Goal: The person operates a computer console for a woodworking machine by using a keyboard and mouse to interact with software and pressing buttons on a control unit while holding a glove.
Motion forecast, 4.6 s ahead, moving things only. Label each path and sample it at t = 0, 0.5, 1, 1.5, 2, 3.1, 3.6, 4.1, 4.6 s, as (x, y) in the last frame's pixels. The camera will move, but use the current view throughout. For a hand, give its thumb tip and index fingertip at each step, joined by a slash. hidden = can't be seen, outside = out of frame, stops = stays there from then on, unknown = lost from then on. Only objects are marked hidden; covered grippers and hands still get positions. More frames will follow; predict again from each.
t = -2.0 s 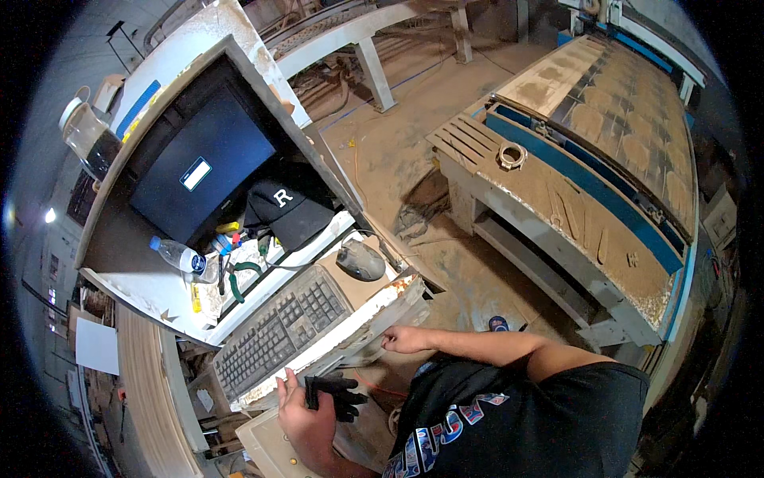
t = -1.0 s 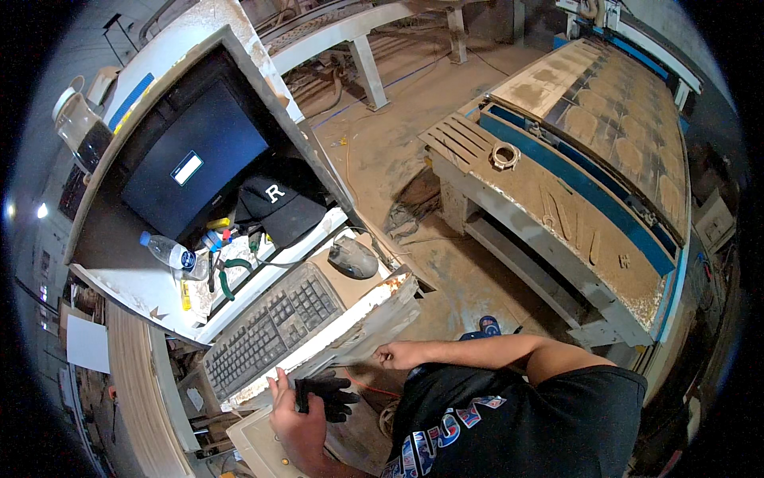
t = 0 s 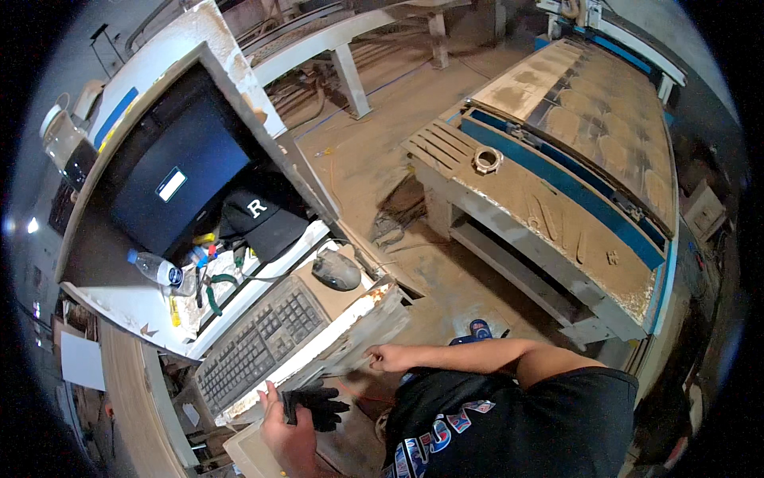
right hand: (373, 367)/(364, 357) (373, 364)/(365, 353) (370, 364)/(362, 354) (368, 362)/(359, 348) (374, 363)/(365, 348) (375, 365)/(365, 351) (378, 360)/(373, 339) (371, 350)/(378, 325) (367, 340)/(373, 324)

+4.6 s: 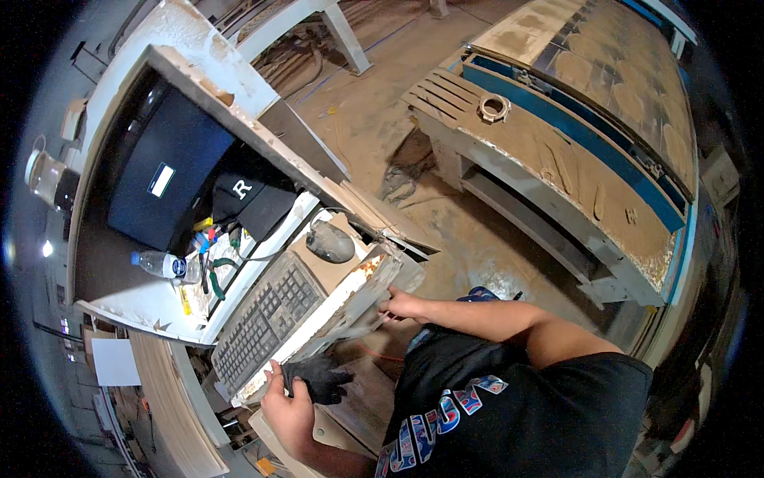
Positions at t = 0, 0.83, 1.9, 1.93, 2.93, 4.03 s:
left hand: (297, 383)/(275, 365) (290, 382)/(281, 380) (299, 395)/(288, 393) stops
right hand: (377, 306)/(383, 288) (352, 277)/(350, 278) (338, 273)/(330, 268) (336, 275)/(329, 270) (342, 267)/(332, 261) (341, 268)/(337, 263)

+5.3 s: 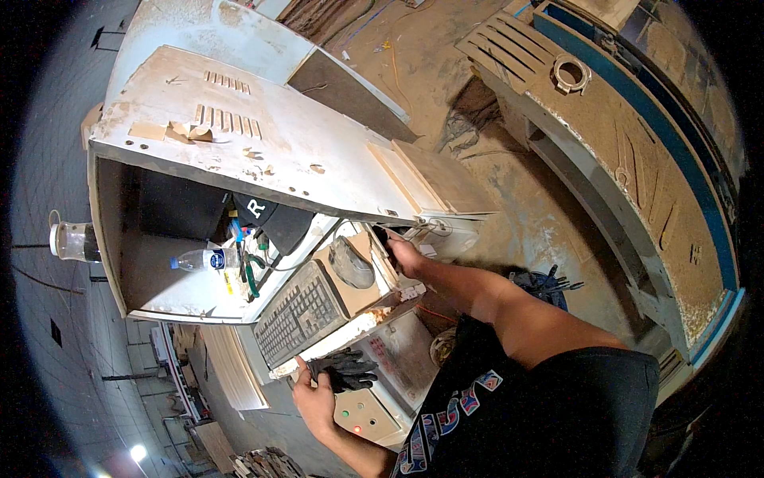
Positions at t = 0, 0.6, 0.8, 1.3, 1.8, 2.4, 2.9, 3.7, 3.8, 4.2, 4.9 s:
left hand: (322, 376)/(317, 370) (318, 374)/(296, 354) (321, 375)/(317, 373) (320, 375)/(314, 369) (320, 372)/(299, 352) (320, 371)/(300, 352) (321, 370)/(298, 350) (319, 369)/(297, 351) (319, 368)/(297, 350) (320, 368)/(296, 347) (320, 373)/(299, 355)
right hand: (384, 242)/(380, 230) (386, 238)/(384, 226) (389, 239)/(381, 229) (393, 269)/(389, 276) (425, 265)/(426, 269) (423, 256)/(426, 261) (428, 255)/(426, 261) (428, 255)/(431, 260) (428, 254)/(431, 260) (430, 253)/(434, 259) (425, 259)/(428, 264)

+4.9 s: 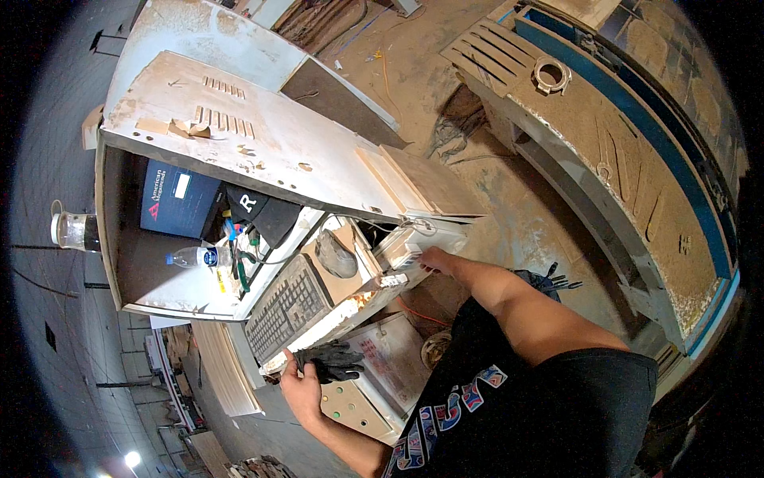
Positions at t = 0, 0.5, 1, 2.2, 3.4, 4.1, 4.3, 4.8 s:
black work gloves: (331, 361) (330, 357) (330, 358) (330, 356) (331, 347) (340, 341) stops
dusty black computer mouse: (335, 255) (335, 255) (335, 255) (335, 255) (331, 253) (358, 219) stops
left hand: (308, 367)/(288, 350) (307, 364)/(288, 346) (307, 364)/(288, 345) (308, 361)/(294, 348) (335, 356)/(325, 351) (340, 349)/(330, 344) stops
right hand: (414, 260)/(417, 265) (416, 256)/(420, 262) (416, 255)/(421, 263) (415, 256)/(419, 264) (323, 258)/(312, 247) (353, 241)/(336, 218) stops

